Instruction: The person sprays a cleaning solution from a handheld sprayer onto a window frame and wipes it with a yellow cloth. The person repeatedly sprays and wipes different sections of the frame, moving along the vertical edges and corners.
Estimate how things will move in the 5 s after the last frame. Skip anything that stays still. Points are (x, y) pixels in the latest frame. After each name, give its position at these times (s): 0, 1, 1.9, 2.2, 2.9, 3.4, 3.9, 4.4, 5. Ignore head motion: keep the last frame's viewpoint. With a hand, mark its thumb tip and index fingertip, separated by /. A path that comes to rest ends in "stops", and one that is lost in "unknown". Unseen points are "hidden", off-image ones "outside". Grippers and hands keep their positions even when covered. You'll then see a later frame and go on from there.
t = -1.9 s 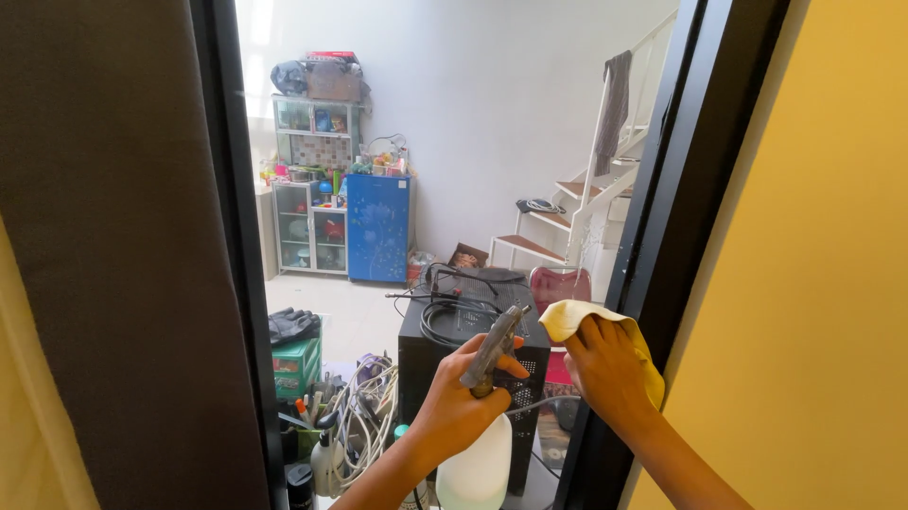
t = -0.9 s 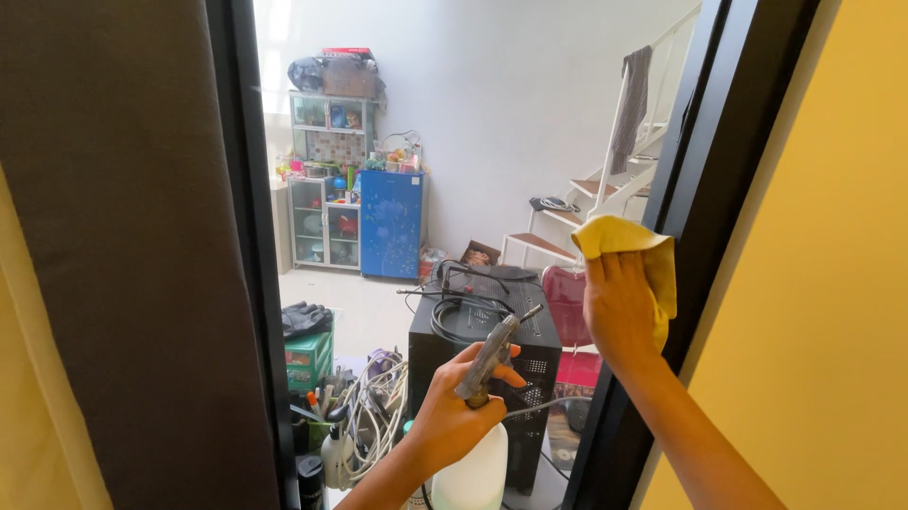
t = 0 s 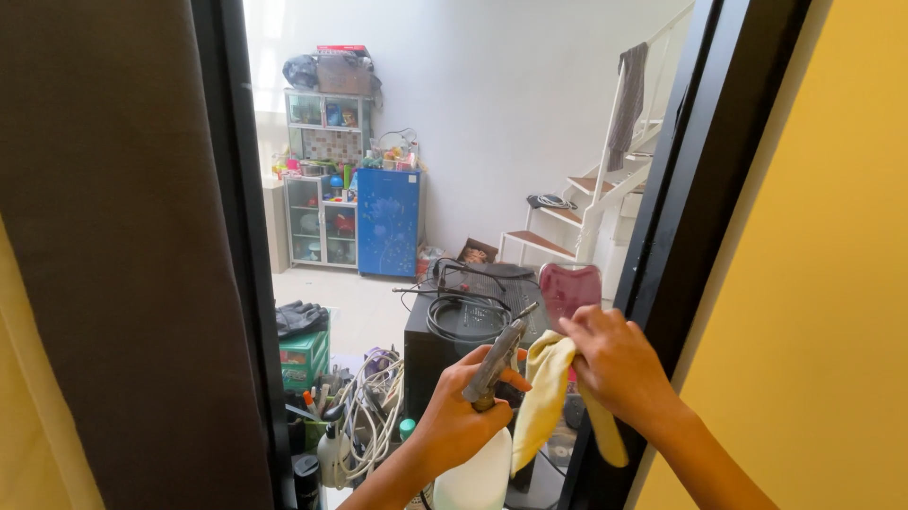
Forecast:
white spray bottle with gray nozzle: (475, 442) (461, 427) (477, 438) (486, 456) (478, 457) (477, 441) (485, 427) (494, 443) (492, 443)
yellow cloth: (553, 385) (591, 262) (586, 291) (575, 286) (594, 278) (583, 315) (610, 263) (598, 308) (588, 302)
left hand: (502, 406)/(529, 393) (492, 396)/(516, 380) (504, 402)/(532, 390) (516, 415)/(547, 402) (510, 412)/(546, 398) (508, 398)/(544, 386) (519, 382)/(553, 373) (535, 392)/(560, 371) (532, 391)/(554, 367)
right hand: (567, 354)/(564, 320) (572, 260)/(592, 221) (560, 309)/(546, 279) (567, 316)/(551, 284) (602, 305)/(600, 260) (601, 344)/(587, 301) (645, 272)/(629, 207) (582, 325)/(565, 288) (617, 312)/(595, 274)

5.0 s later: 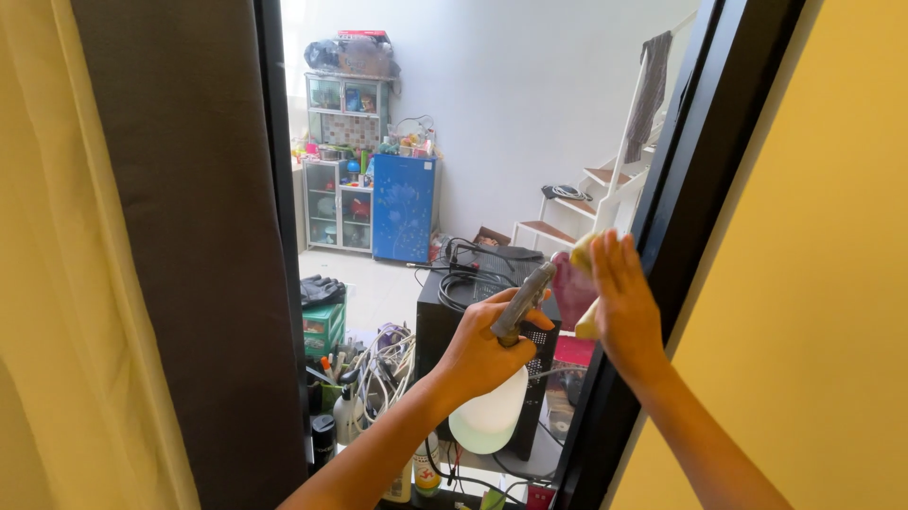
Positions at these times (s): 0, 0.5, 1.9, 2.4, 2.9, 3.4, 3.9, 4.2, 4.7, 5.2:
white spray bottle with gray nozzle: (492, 391) (470, 378) (433, 376) (411, 373) (375, 366) (336, 367) (317, 363) (298, 360) (268, 358) (266, 363)
yellow cloth: (589, 276) (573, 250) (543, 292) (517, 219) (492, 249) (472, 263) (439, 212) (448, 237) (427, 260) (426, 260)
dark brown curtain: (210, 255) (210, 255) (210, 255) (210, 255) (210, 255) (210, 255) (210, 255) (210, 255) (145, 228) (130, 233)
left hand: (530, 348)/(551, 327) (503, 338)/(524, 316) (463, 334)/(482, 313) (439, 329)/(459, 305) (401, 319)/(421, 296) (356, 320)/(380, 296) (335, 320)/(357, 296) (316, 313)/(336, 292) (283, 311)/(304, 289) (283, 315)/(304, 292)
right hand: (616, 287)/(595, 250) (574, 261)/(564, 216) (510, 292)/(484, 270) (534, 238)/(524, 200) (466, 244)/(439, 211) (440, 262)/(403, 242) (457, 224)/(430, 191) (418, 235)/(390, 206) (390, 252)/(361, 230) (386, 263)/(360, 247)

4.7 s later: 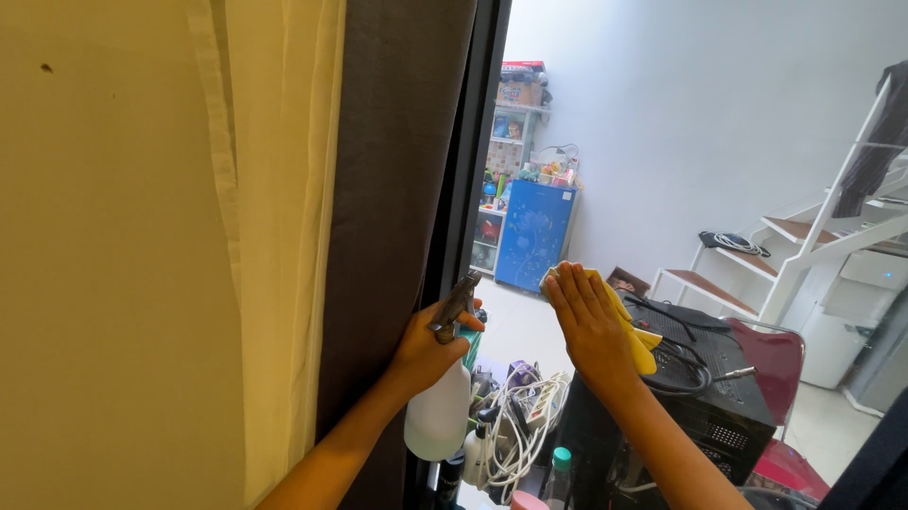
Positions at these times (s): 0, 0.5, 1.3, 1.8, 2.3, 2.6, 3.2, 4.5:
white spray bottle with gray nozzle: (440, 390) (439, 395) (480, 392) (534, 406) (543, 414) (538, 409) (533, 419) (548, 468)
yellow cloth: (619, 319) (615, 317) (625, 281) (667, 354) (645, 307) (717, 237) (652, 261) (663, 334)
dark brown curtain: (380, 255) (376, 262) (450, 293) stops
left hand: (459, 344)/(483, 325) (459, 348)/(483, 330) (503, 349)/(529, 331) (560, 357)/(590, 338) (569, 364)/(600, 348) (563, 361)/(595, 344) (554, 374)/(581, 370) (583, 423)/(604, 410)
right hand: (572, 300)/(550, 274) (565, 311)/(542, 291) (626, 288)/(606, 267) (611, 349)/(586, 327) (659, 332)/(632, 313) (735, 250)/(717, 224) (654, 274)/(628, 256) (653, 342)/(625, 323)

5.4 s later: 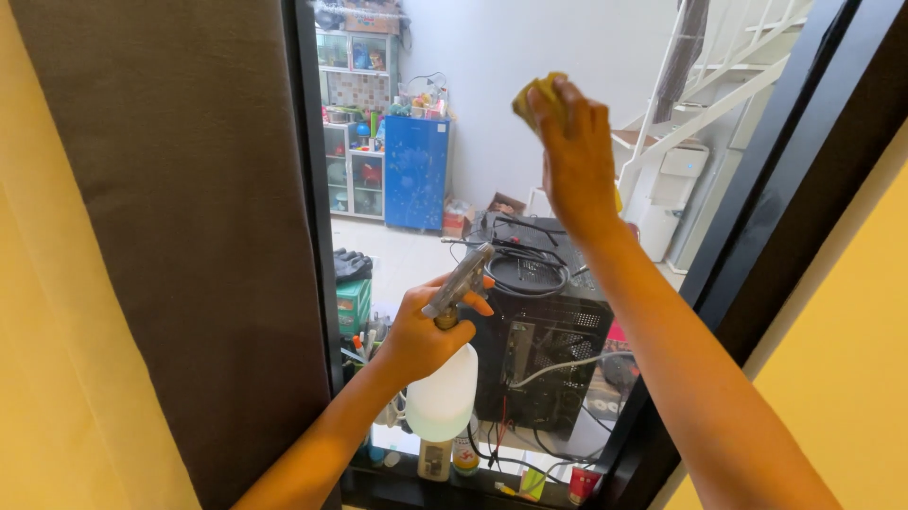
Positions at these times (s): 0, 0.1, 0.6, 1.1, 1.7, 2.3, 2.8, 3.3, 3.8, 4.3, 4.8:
white spray bottle with gray nozzle: (444, 368) (443, 367) (442, 363) (458, 365) (442, 364) (413, 363) (392, 360) (372, 359) (343, 358) (327, 353) (319, 345)
yellow cloth: (543, 102) (521, 125) (500, 210) (554, 183) (516, 246) (536, 176) (472, 231) (464, 208) (455, 171) (423, 241) (427, 151)
left hand: (469, 324)/(487, 319) (472, 319)/(487, 302) (468, 315)/(488, 295) (486, 323)/(506, 303) (469, 317)/(490, 299) (436, 312)/(456, 293) (415, 309)/(438, 288) (396, 308)/(423, 283) (363, 310)/(390, 285) (347, 305)/(373, 282) (340, 299)/(364, 280)
right hand: (562, 127)/(530, 88) (536, 141)/(495, 118) (480, 220)/(450, 200) (564, 197)/(533, 179) (503, 263)/(482, 253) (547, 186)/(522, 168) (466, 247)/(434, 231) (475, 227)/(450, 212) (465, 187)/(440, 168) (402, 253)/(381, 239) (439, 169)/(412, 148)

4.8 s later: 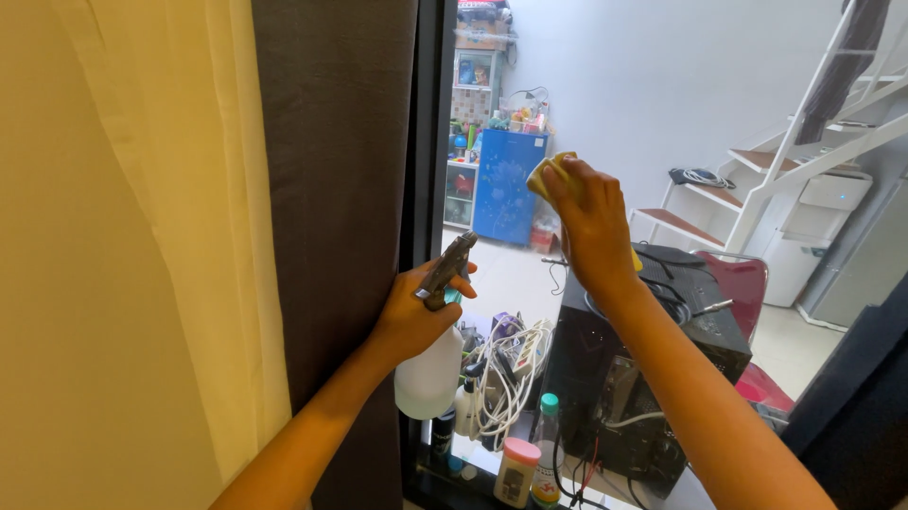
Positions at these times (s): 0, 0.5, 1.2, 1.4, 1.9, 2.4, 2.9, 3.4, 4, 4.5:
white spray bottle with gray nozzle: (430, 353) (418, 347) (417, 335) (414, 333) (501, 290) (514, 327) (476, 282) (456, 264) stops
yellow cloth: (553, 176) (514, 253) (552, 159) (543, 161) (519, 186) (538, 167) (529, 172) (576, 278) (526, 147) (561, 264)
dark brown curtain: (336, 255) (336, 255) (336, 255) (336, 255) (336, 255) (356, 255) (353, 243) (352, 221) stops
left hand: (453, 312)/(478, 297) (440, 303)/(466, 287) (446, 291)/(466, 280) (447, 291)/(459, 289) (494, 317)/(494, 306) (503, 349)/(507, 317) (465, 299)/(468, 282) (453, 278)/(452, 260) stops
right hand: (562, 193)/(540, 172) (496, 264)/(475, 250) (570, 172)/(546, 151) (553, 181)/(530, 161) (521, 212)/(497, 183) (557, 184)/(525, 161) (535, 191)/(509, 169) (496, 274)/(474, 267) (536, 164)/(510, 145) (484, 247)/(472, 239)

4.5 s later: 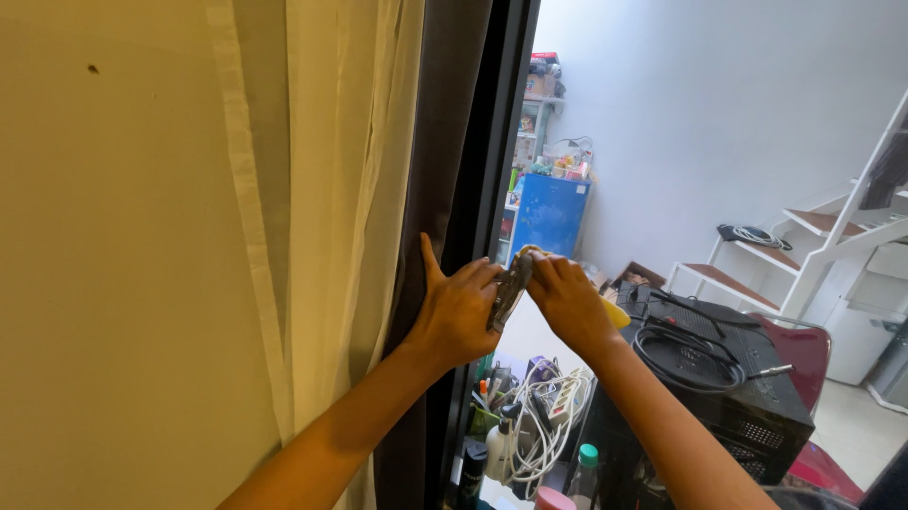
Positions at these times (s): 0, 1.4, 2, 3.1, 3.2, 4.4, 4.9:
white spray bottle with gray nozzle: (509, 295) (488, 296) (483, 297) (492, 314) (493, 317) (512, 341) (513, 331)
yellow cloth: (607, 309) (592, 296) (575, 278) (537, 272) (558, 244) (555, 352) (595, 290)
dark brown curtain: (423, 248) (423, 235) (421, 231) (426, 249) (427, 250) (433, 269) (429, 274)
left hand: (498, 316)/(500, 293) (478, 316)/(477, 306) (479, 311)/(481, 303) (481, 332)/(486, 320) (481, 334)/(487, 320) (503, 362)/(503, 346) (503, 355)/(504, 337)
right hand: (532, 286)/(521, 277) (513, 285)/(506, 277) (504, 251)/(491, 234) (546, 285)/(529, 272) (575, 255)/(559, 232) (571, 353)/(551, 335) (608, 274)/(612, 250)

